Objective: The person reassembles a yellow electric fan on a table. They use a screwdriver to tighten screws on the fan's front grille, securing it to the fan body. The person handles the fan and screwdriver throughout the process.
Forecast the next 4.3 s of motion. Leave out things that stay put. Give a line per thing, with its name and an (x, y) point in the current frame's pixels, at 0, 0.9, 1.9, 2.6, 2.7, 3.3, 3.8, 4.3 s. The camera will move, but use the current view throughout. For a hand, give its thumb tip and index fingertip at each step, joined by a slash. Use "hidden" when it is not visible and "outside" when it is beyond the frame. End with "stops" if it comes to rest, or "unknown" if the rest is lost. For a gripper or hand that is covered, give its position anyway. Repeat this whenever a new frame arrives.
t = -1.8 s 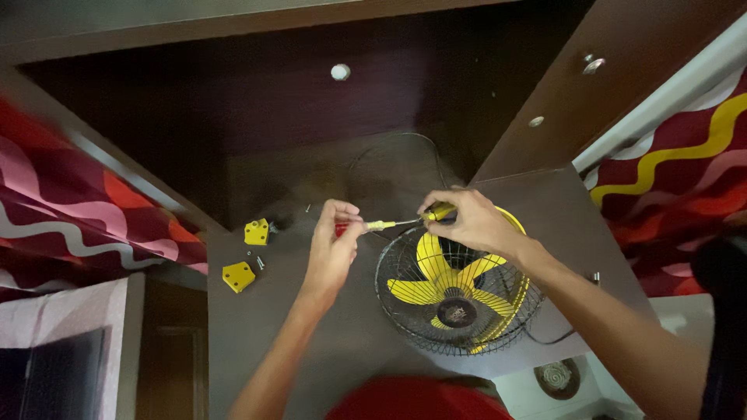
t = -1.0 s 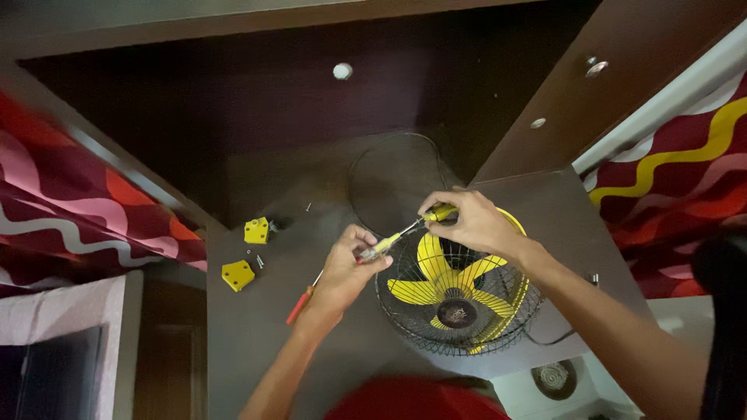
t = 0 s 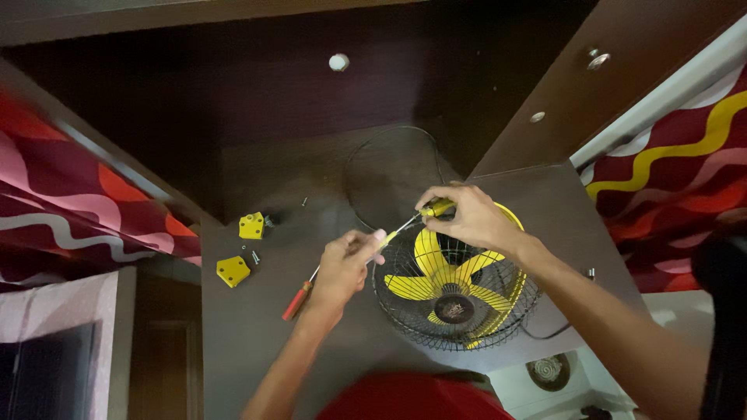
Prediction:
left hand: (381, 236)/(380, 248) (391, 249)/(384, 252) (383, 238)/(375, 252) (374, 229)/(373, 245) (375, 232)/(373, 247) (370, 224)/(378, 247) (366, 231)/(364, 242) (373, 245)/(366, 239)

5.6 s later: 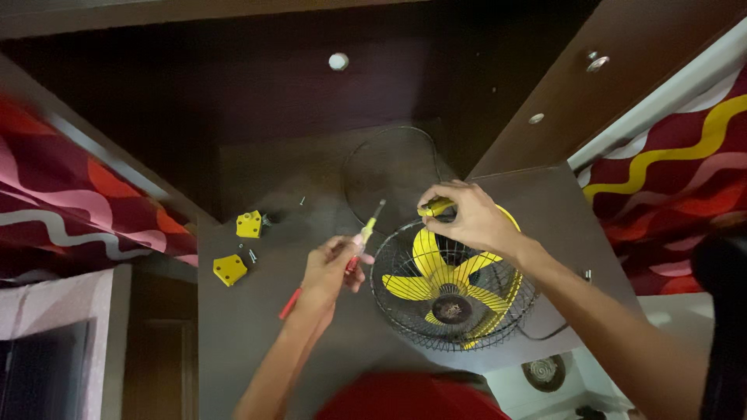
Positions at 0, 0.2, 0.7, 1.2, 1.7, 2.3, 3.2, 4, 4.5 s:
screwdriver with yellow and red handle: (365, 233) (348, 244) (332, 268) (365, 268) (354, 256) (271, 220) (280, 201) (409, 219) (420, 211)
small silver screw: (382, 203) hidden hidden hidden hidden hidden (295, 201) stops
left hand: (357, 239)/(363, 245) (343, 254)/(344, 252) (347, 276)/(344, 278) (367, 280)/(364, 269) (367, 263)/(364, 262) (279, 221)/(280, 223) (298, 204)/(292, 209) (445, 237)/(423, 224) (443, 229)/(428, 221)
right hand: (427, 223)/(425, 207) (427, 221)/(424, 205) (431, 226)/(426, 211) (434, 235)/(429, 216) (432, 235)/(428, 216) (430, 236)/(426, 217) (429, 238)/(425, 222) (450, 226)/(438, 201) (447, 225)/(441, 205)

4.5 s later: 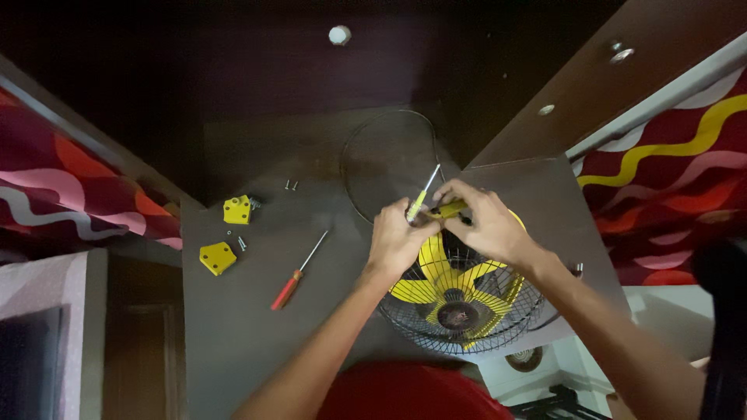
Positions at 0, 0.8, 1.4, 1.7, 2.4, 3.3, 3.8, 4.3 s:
yellow fan with black wire grille: (459, 283) (455, 286) (455, 285) (454, 283) (450, 282) (455, 284) (454, 282) (439, 276)
screwdriver with yellow and red handle: (417, 204) (376, 211) (263, 188) (256, 182) (268, 181) (320, 246) (393, 228) (366, 228)
small yellow plastic clip: (433, 213) (394, 218) (279, 189) (269, 182) (274, 182) (273, 190) stops
left hand: (441, 223)/(424, 215) (403, 226)/(392, 217) (287, 197)/(279, 186) (275, 191)/(267, 183) (274, 193)/(270, 181) (338, 244)/(329, 259) (436, 252)/(406, 225) (395, 236)/(381, 219)
right hand: (445, 220)/(440, 199) (445, 223)/(437, 206) (443, 225)/(433, 207) (443, 226)/(433, 208) (439, 229)/(429, 210) (441, 220)/(429, 205) (469, 186)/(456, 169) (517, 300)/(561, 290)

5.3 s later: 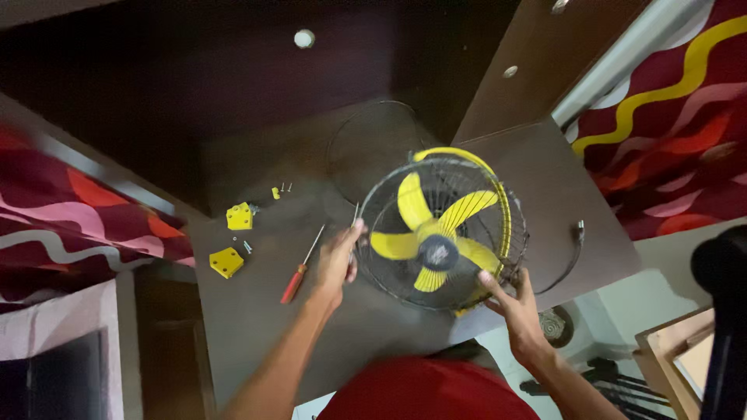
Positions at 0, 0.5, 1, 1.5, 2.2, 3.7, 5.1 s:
yellow fan with black wire grille: (442, 232) (453, 207) (473, 202) (450, 198) (433, 201) (428, 182) (469, 251)
screwdriver with yellow and red handle: (353, 232) (382, 156) (370, 215) (354, 226) (341, 225) (338, 214) (398, 199)
left hand: (358, 223)/(363, 242) (404, 159)/(395, 150) (391, 213)/(382, 213) (371, 224)/(368, 225) (362, 221)/(346, 223) (361, 204)/(341, 214) (402, 197)/(403, 199)
right hand: (483, 278)/(503, 265) (502, 247)/(485, 264) (492, 246)/(433, 259) (436, 243)/(425, 268) (448, 182)/(489, 129) (485, 164)/(521, 157) (516, 180)/(520, 169)

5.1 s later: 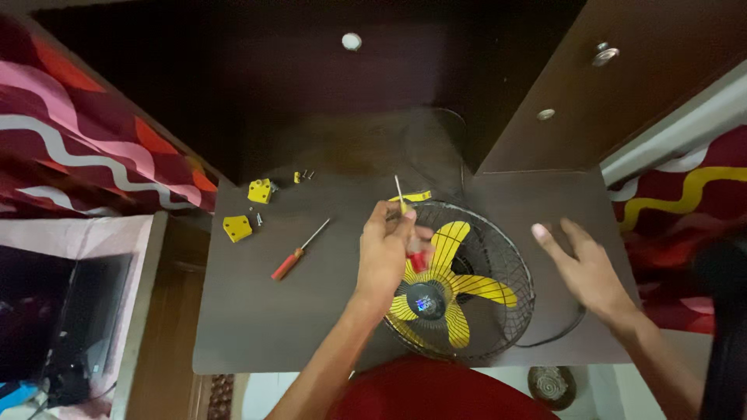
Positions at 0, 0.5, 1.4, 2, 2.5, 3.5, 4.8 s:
yellow fan with black wire grille: (453, 280) (453, 280) (466, 294) stops
screwdriver with yellow and red handle: (406, 215) (445, 226) (505, 230) (498, 228) (499, 228) (491, 224) (487, 227)
left hand: (409, 214)/(413, 216) (438, 214)/(432, 224) (436, 213)/(437, 205) (436, 213)/(435, 203) (438, 213)/(435, 202) (439, 217)/(438, 207) (437, 219)/(437, 208)
right hand: (539, 229)/(552, 220) (461, 243)/(467, 229) (528, 243)/(517, 228) (519, 242)/(508, 227) (520, 241)/(508, 226) (497, 230)/(492, 218) (495, 224)/(490, 233)

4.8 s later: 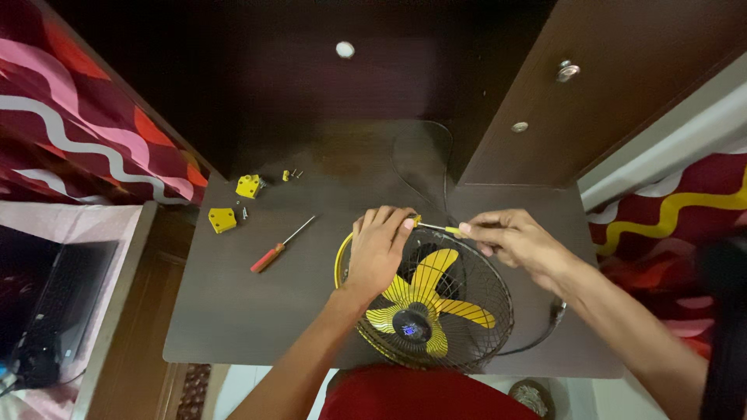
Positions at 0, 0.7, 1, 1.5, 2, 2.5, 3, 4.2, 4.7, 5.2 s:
screwdriver with yellow and red handle: (458, 232) (464, 236) (466, 234) (467, 235) (460, 236) (462, 235) (472, 241) (465, 236) stops
right hand: (464, 228)/(461, 238) (471, 229)/(472, 246) (472, 228)/(479, 245) (470, 230)/(487, 261) (460, 238)/(469, 251) (467, 244)/(476, 239) (472, 228)/(480, 249) (469, 240)/(482, 250) (470, 228)/(486, 249) (465, 233)/(481, 256)

